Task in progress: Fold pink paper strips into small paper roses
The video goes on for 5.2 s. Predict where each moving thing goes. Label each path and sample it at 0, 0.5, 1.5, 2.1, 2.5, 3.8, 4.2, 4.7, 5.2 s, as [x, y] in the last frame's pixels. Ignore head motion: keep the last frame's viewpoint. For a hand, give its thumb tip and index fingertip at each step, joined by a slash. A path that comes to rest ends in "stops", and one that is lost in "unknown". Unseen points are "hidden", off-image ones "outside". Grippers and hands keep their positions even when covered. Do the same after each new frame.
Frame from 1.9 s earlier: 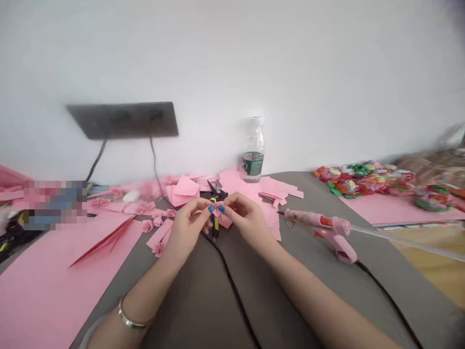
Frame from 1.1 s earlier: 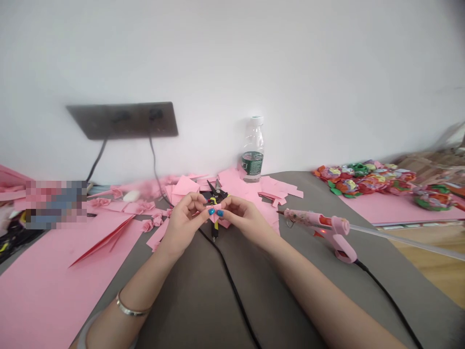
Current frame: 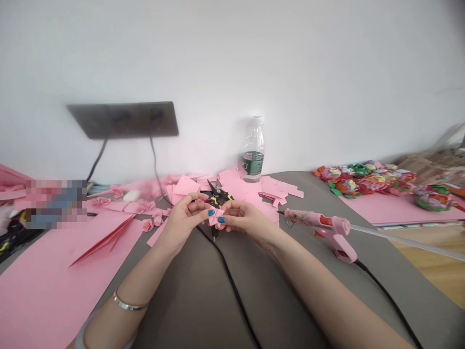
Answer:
small pink paper rose: [216, 216] [216, 214] [218, 203] [217, 202] [219, 203] [216, 203] [215, 205] stops
left hand: [215, 209]/[208, 199] [213, 208]/[208, 201] [210, 210]/[214, 211] [211, 209]/[212, 207] [213, 210]/[213, 210] [211, 208]/[209, 207] [208, 206]/[214, 206] [209, 206]/[202, 196] [213, 206]/[209, 206]
right hand: [217, 218]/[221, 217] [216, 217]/[221, 215] [219, 206]/[221, 210] [219, 204]/[223, 213] [220, 204]/[225, 213] [218, 206]/[221, 210] [218, 208]/[221, 213] [214, 209]/[216, 215] [217, 208]/[219, 207]

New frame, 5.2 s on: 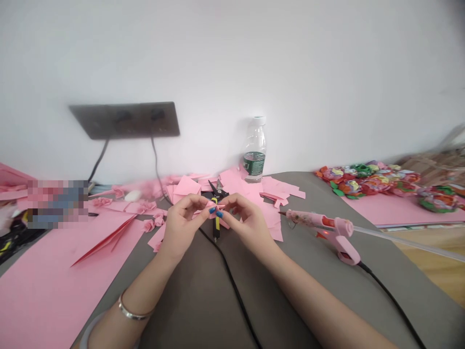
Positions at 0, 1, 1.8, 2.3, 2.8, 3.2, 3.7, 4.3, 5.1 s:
left hand: [214, 207]/[210, 206] [213, 207]/[210, 201] [216, 206]/[218, 200] [217, 207]/[221, 203] [217, 208]/[221, 202] [216, 206]/[212, 223] [208, 200]/[218, 210] [216, 207]/[222, 204] [213, 209]/[223, 209]
right hand: [217, 209]/[220, 208] [219, 212]/[219, 212] [218, 210]/[218, 210] [224, 209]/[221, 211] [223, 209]/[222, 212] [220, 213]/[216, 218] [219, 210]/[220, 214] stops

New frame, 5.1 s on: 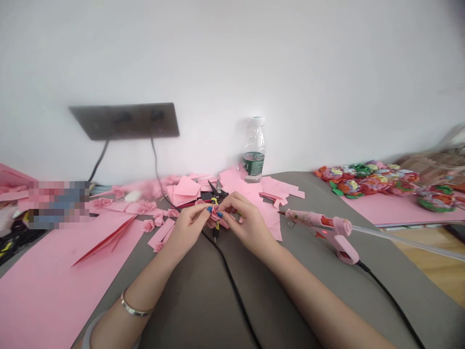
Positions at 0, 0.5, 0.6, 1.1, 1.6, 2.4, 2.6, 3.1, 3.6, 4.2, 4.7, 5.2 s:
left hand: [213, 209]/[222, 209] [215, 206]/[220, 214] [214, 204]/[218, 210] [212, 203]/[216, 201] [217, 211]/[216, 203] [215, 208]/[216, 198] [219, 212]/[216, 207] [220, 213]/[218, 205] [221, 216]/[221, 207] [216, 210]/[216, 201] [219, 214]/[218, 207] [220, 215]/[218, 207]
right hand: [223, 211]/[220, 216] [223, 210]/[220, 211] [225, 208]/[222, 206] [222, 205]/[224, 206] [219, 206]/[221, 211] [223, 201]/[226, 206] [221, 205]/[224, 209] [222, 205]/[224, 210] [224, 207]/[227, 206] [220, 207]/[223, 210] [222, 204]/[225, 214] [223, 207]/[226, 208]

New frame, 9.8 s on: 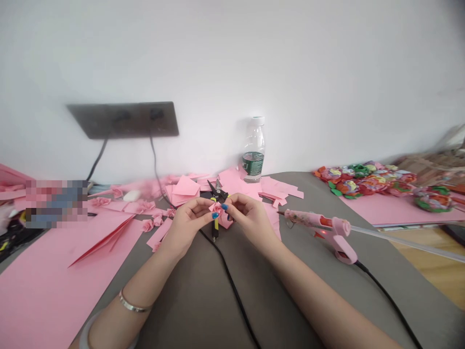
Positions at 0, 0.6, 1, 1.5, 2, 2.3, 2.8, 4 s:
small pink paper rose: [217, 208] [216, 205] [213, 207] [200, 201] [184, 192] [149, 188] hidden hidden
pink paper square: [186, 186] [186, 186] [186, 186] [186, 186] [186, 186] [186, 186] [186, 186] [215, 206]
left hand: [218, 212]/[215, 205] [217, 210]/[214, 200] [213, 204]/[214, 201] [196, 197]/[198, 199] [185, 186]/[182, 183] [147, 184]/[152, 178] [157, 185]/[162, 181] [206, 208]/[202, 195]
right hand: [222, 204]/[226, 211] [219, 205]/[223, 208] [225, 200]/[222, 204] [230, 196]/[227, 196] [232, 198]/[228, 196] [229, 206]/[222, 203] [230, 208]/[221, 205] [221, 205]/[221, 210]

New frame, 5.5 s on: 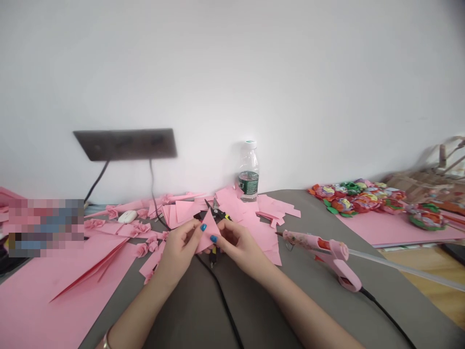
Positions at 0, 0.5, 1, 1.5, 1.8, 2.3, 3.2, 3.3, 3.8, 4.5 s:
pink paper square: [208, 233] [213, 234] [213, 236] [213, 238] [213, 238] [210, 241] [211, 238] [213, 235] [209, 242] [218, 258]
left hand: [205, 225]/[203, 239] [215, 233]/[218, 235] [214, 235]/[219, 233] [214, 233]/[219, 236] [209, 230]/[215, 241] [199, 225]/[200, 247] [183, 213]/[192, 228] [196, 219]/[202, 239] [202, 227]/[197, 248] [213, 241]/[200, 255]
right hand: [209, 234]/[215, 240] [216, 227]/[220, 238] [214, 230]/[223, 240] [216, 227]/[220, 237] [216, 226]/[222, 239] [214, 229]/[222, 243] [216, 227]/[226, 243] [219, 223]/[226, 239] [214, 229]/[225, 244] [214, 231]/[223, 245]

